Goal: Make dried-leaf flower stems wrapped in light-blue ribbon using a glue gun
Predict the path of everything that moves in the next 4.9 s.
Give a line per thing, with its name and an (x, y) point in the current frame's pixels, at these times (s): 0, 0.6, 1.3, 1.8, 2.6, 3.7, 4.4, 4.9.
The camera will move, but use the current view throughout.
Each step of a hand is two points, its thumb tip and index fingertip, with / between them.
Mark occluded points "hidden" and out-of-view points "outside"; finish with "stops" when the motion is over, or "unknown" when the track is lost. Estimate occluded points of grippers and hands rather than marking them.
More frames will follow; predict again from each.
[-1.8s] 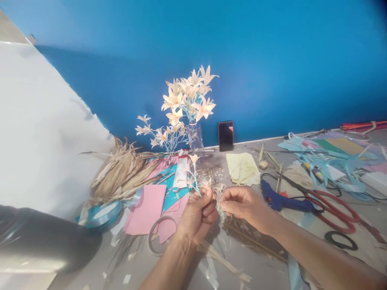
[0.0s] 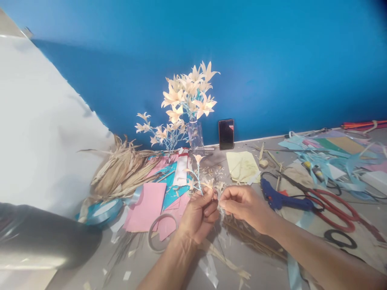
dried-leaf flower sprig with light-blue stems: (203, 187) (204, 187) (202, 187) (201, 188) (196, 189) (204, 181) (212, 173) (208, 175)
left hand: (215, 191)/(210, 195) (217, 191)/(210, 196) (217, 190)/(210, 197) (218, 192)/(212, 201) (212, 189)/(205, 193) (209, 189)/(219, 189) (221, 184)/(221, 188) (223, 185)/(224, 199)
right hand: (220, 203)/(224, 210) (218, 203)/(222, 209) (219, 203)/(225, 210) (217, 203)/(225, 210) (219, 200)/(220, 206) (228, 183)/(227, 187) (233, 170)/(234, 177) (220, 177)/(218, 186)

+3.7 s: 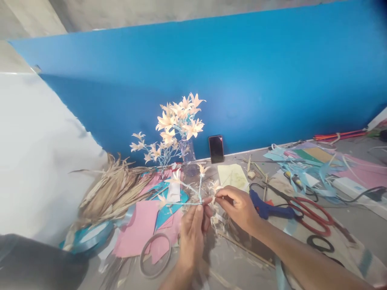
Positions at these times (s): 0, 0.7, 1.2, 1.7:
dried-leaf flower sprig with light-blue stems: (197, 197) (202, 189) stops
left hand: (202, 204)/(210, 203) (212, 199)/(212, 202) (214, 200)/(216, 213) unknown
right hand: (219, 197)/(218, 200) (219, 185)/(221, 192) (210, 191)/(209, 201) (210, 192)/(209, 201)

